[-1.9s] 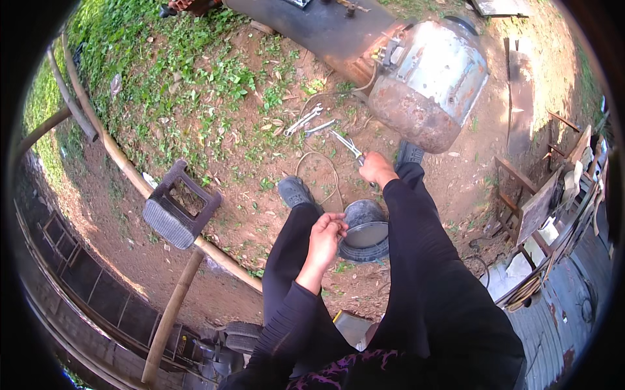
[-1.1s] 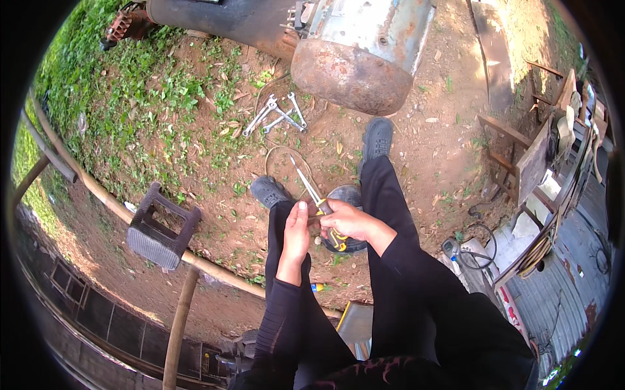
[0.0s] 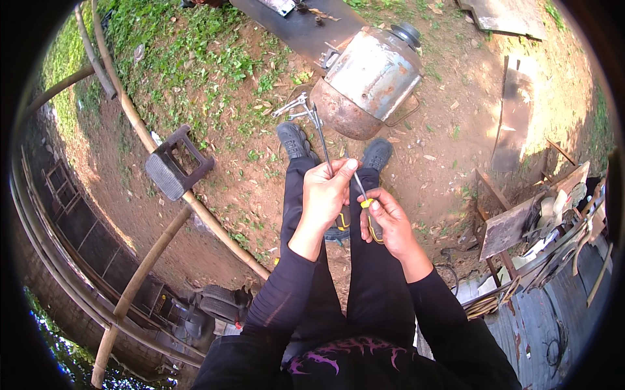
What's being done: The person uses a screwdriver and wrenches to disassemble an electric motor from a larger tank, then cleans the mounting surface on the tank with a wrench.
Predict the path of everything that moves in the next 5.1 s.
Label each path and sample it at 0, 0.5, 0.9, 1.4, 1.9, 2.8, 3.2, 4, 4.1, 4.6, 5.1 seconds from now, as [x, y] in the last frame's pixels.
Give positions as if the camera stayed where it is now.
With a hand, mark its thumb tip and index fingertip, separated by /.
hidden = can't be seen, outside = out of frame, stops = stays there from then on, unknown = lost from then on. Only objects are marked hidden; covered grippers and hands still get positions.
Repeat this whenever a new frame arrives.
long yellow-black screwdriver: [332, 180] [346, 187] [337, 235] [338, 230] [364, 206] [364, 193] [360, 200] [356, 199] [355, 198] [352, 194] [378, 193]
short yellow-black screwdriver: [367, 203] [349, 220] [338, 211] [350, 203] [308, 196] [319, 150] [318, 150] [316, 154] [315, 153] [314, 153] [313, 187]
left hand: [353, 161]/[357, 166] [358, 183]/[359, 197] [360, 215]/[366, 213] [360, 244]/[353, 236] [333, 155]/[338, 163] [325, 88]/[331, 111] [328, 90]/[331, 113] [331, 92]/[331, 119] [332, 89]/[331, 118] [333, 90]/[330, 119] [321, 129]/[332, 148]
right hand: [372, 201]/[361, 201] [357, 171]/[355, 164] [358, 165]/[350, 176] [381, 153]/[366, 158] [366, 162]/[354, 155] [368, 159]/[358, 152] [359, 161]/[348, 151] [358, 157]/[350, 148] [357, 155]/[349, 146] [358, 142]/[345, 133] [366, 156]/[362, 144]

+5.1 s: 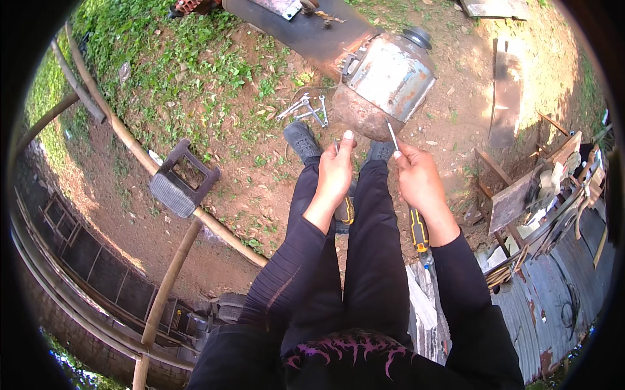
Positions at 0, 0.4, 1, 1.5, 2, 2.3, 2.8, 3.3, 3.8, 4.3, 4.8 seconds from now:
long yellow-black screwdriver: [407, 190] [357, 255] [335, 245] [331, 243] [352, 200] [377, 192] [380, 194] [382, 188] stops
short yellow-black screwdriver: [344, 190] [329, 235] [307, 234] [305, 238] [346, 196] [368, 182] [369, 182] [370, 177] stops
rusty electric motor: [386, 86] [386, 86] [386, 86] [386, 86] [386, 86] [381, 77] [385, 70] [385, 71] [382, 73] [384, 72] [386, 71]
left hand: [348, 134]/[356, 150] [335, 197]/[340, 205] [276, 194]/[293, 201] [269, 191]/[280, 202] [394, 122]/[358, 52] [404, 117]/[351, 51] [410, 112]/[365, 51] [412, 112]/[365, 51] [406, 116]/[366, 49] [409, 113]/[367, 48] [410, 112]/[373, 47]
right hand: [394, 157]/[387, 145] [347, 231]/[343, 234] [320, 240]/[322, 241] [316, 251]/[316, 251] [349, 204]/[350, 214] [370, 187]/[370, 196] [371, 187]/[369, 194] [371, 183]/[370, 191] stops

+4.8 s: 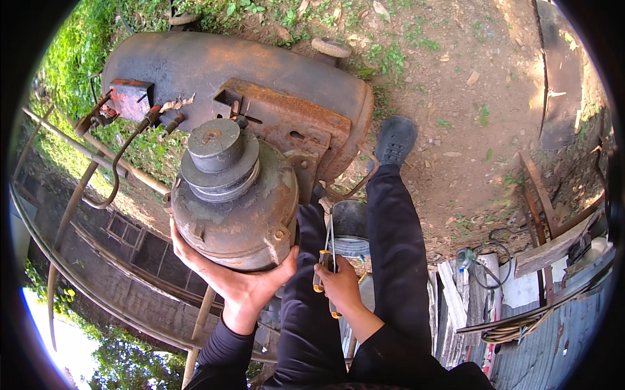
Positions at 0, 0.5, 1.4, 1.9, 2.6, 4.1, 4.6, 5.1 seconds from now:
long yellow-black screwdriver: [334, 268] [336, 268] [351, 250] [312, 216] [300, 234] [351, 183] [378, 298] [321, 301]
short yellow-black screwdriver: [324, 253] [326, 254] [342, 245] [308, 226] [298, 242] [358, 198] [377, 304] [321, 305]
rusty electric motor: [234, 201] [235, 200] [232, 193] [231, 196] [226, 188] [280, 233] [299, 274] [272, 288]
left hand: [291, 250]/[173, 218] [291, 253]/[171, 219] [158, 195]/[178, 175] [171, 184]/[185, 169] [165, 178]/[177, 163] [237, 231]/[268, 205] [260, 252]/[287, 236] [241, 269]/[263, 258]
right hand: [318, 265]/[323, 268] [317, 266]/[325, 268] [322, 239]/[330, 243] [292, 227]/[296, 186] [287, 248]/[282, 218] [347, 215]/[304, 143] [369, 310]/[349, 249] [316, 307]/[305, 277]

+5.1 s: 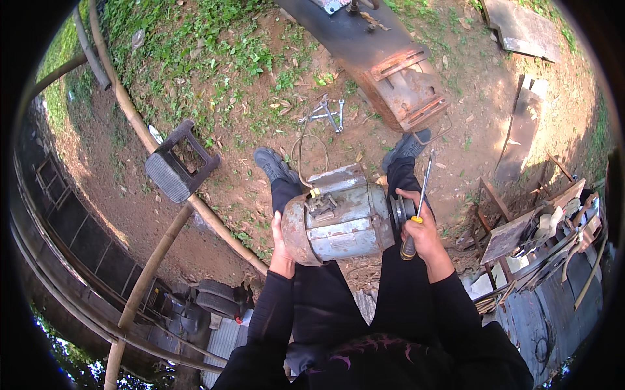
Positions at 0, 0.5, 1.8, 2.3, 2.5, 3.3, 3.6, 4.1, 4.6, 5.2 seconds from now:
long yellow-black screwdriver: [418, 214] [353, 168] [345, 221] [367, 207] [367, 208] [369, 205] [368, 206] [365, 208] [363, 206] [367, 203]
short yellow-black screwdriver: [415, 221] [352, 172] [341, 221] [364, 209] [364, 209] [367, 207] [365, 207] [363, 209] [360, 207] [364, 204]
rusty electric motor: [339, 222] [301, 179] [334, 164] stops
small metal bolt: hidden hidden hidden hidden hidden [417, 101] [391, 105] hidden hidden hidden
left hand: [275, 211]/[299, 205] [261, 174]/[282, 169] [399, 140]/[391, 122] [422, 117]/[409, 108] [413, 119]/[409, 105] [411, 106]/[415, 95] [389, 112]/[388, 101] [361, 144]/[357, 136] [427, 98]/[435, 91] [424, 98]/[430, 92]
right hand: [407, 226]/[401, 195] [346, 174]/[341, 156] [337, 220]/[338, 219] [360, 207]/[361, 208] [358, 209]/[359, 207] [358, 206]/[360, 204] [357, 207]/[359, 204] [354, 210]/[356, 206] [352, 206]/[353, 204] [357, 203]/[358, 201]

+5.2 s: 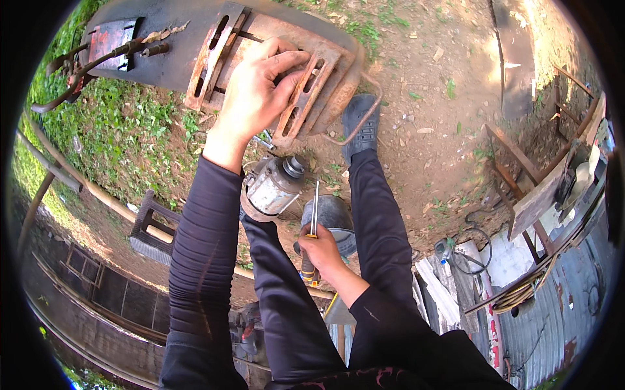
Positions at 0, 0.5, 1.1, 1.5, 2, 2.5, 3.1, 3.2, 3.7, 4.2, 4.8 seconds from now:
long yellow-black screwdriver: [313, 234] [314, 233] [310, 229] [308, 230] [309, 228] [312, 225] [320, 224] [322, 223] [296, 237] [249, 285] [221, 222]
short yellow-black screwdriver: [311, 237] [314, 235] [315, 229] [313, 231] [309, 230] [307, 228] [315, 226] [318, 225] [307, 236] [266, 280] [225, 214]
left hand: [300, 74]/[305, 57] [288, 69]/[290, 58] [261, 170]/[246, 165] [224, 76]/[200, 62] [216, 76]/[201, 61] [295, 103]/[270, 73] [287, 113]/[276, 116] [256, 142]/[250, 140] [205, 252]/[205, 247] [176, 255]/[177, 251] [221, 217]/[236, 213]
right hand: [299, 240]/[301, 236] [300, 239]/[302, 236] [298, 234]/[299, 230] [296, 234]/[297, 231] [295, 233]/[296, 230] [297, 230]/[298, 225] [304, 228]/[305, 224] [307, 228]/[307, 225] [290, 227]/[292, 230] [246, 277]/[251, 275] [221, 252]/[229, 232]

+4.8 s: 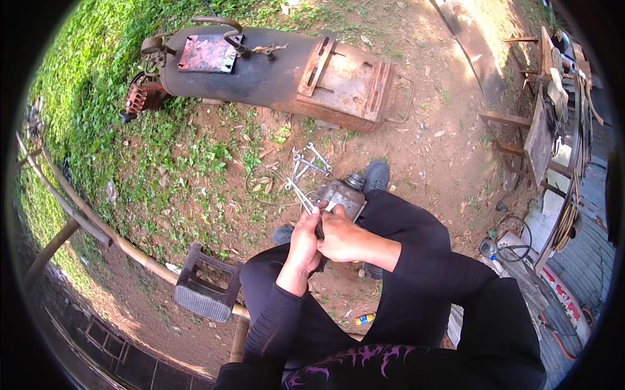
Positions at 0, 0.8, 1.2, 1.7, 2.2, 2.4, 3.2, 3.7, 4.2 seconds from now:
long yellow-black screwdriver: [314, 214] [306, 162] [296, 168] [287, 165] [282, 168] [272, 160] [248, 155] stops
short yellow-black screwdriver: [311, 216] [301, 172] [292, 177] [282, 169] [277, 171] [269, 165] [264, 154] stops
dark plastic bucket: [373, 270] [398, 251] [412, 253] [439, 239] [449, 161] [444, 149] [431, 154] stops
silver wrench: [295, 169] [295, 169] [295, 169] [295, 169] [295, 169] [295, 169] [295, 158] [294, 151] [339, 161]
left hand: [312, 211]/[325, 207] [304, 152]/[306, 157] [298, 158]/[299, 163] [298, 154]/[298, 159] [295, 153]/[291, 162] [281, 148]/[278, 150] [305, 158]/[304, 152] [308, 160]/[306, 159] [329, 146]/[331, 143]
right hand: [318, 245]/[321, 228] [409, 267]/[424, 263] [411, 278]/[418, 289] [450, 251]/[458, 266] [476, 202]/[490, 210] [480, 178]/[493, 185] [431, 173]/[437, 152] [382, 213]/[381, 193] [345, 171]/[343, 172]

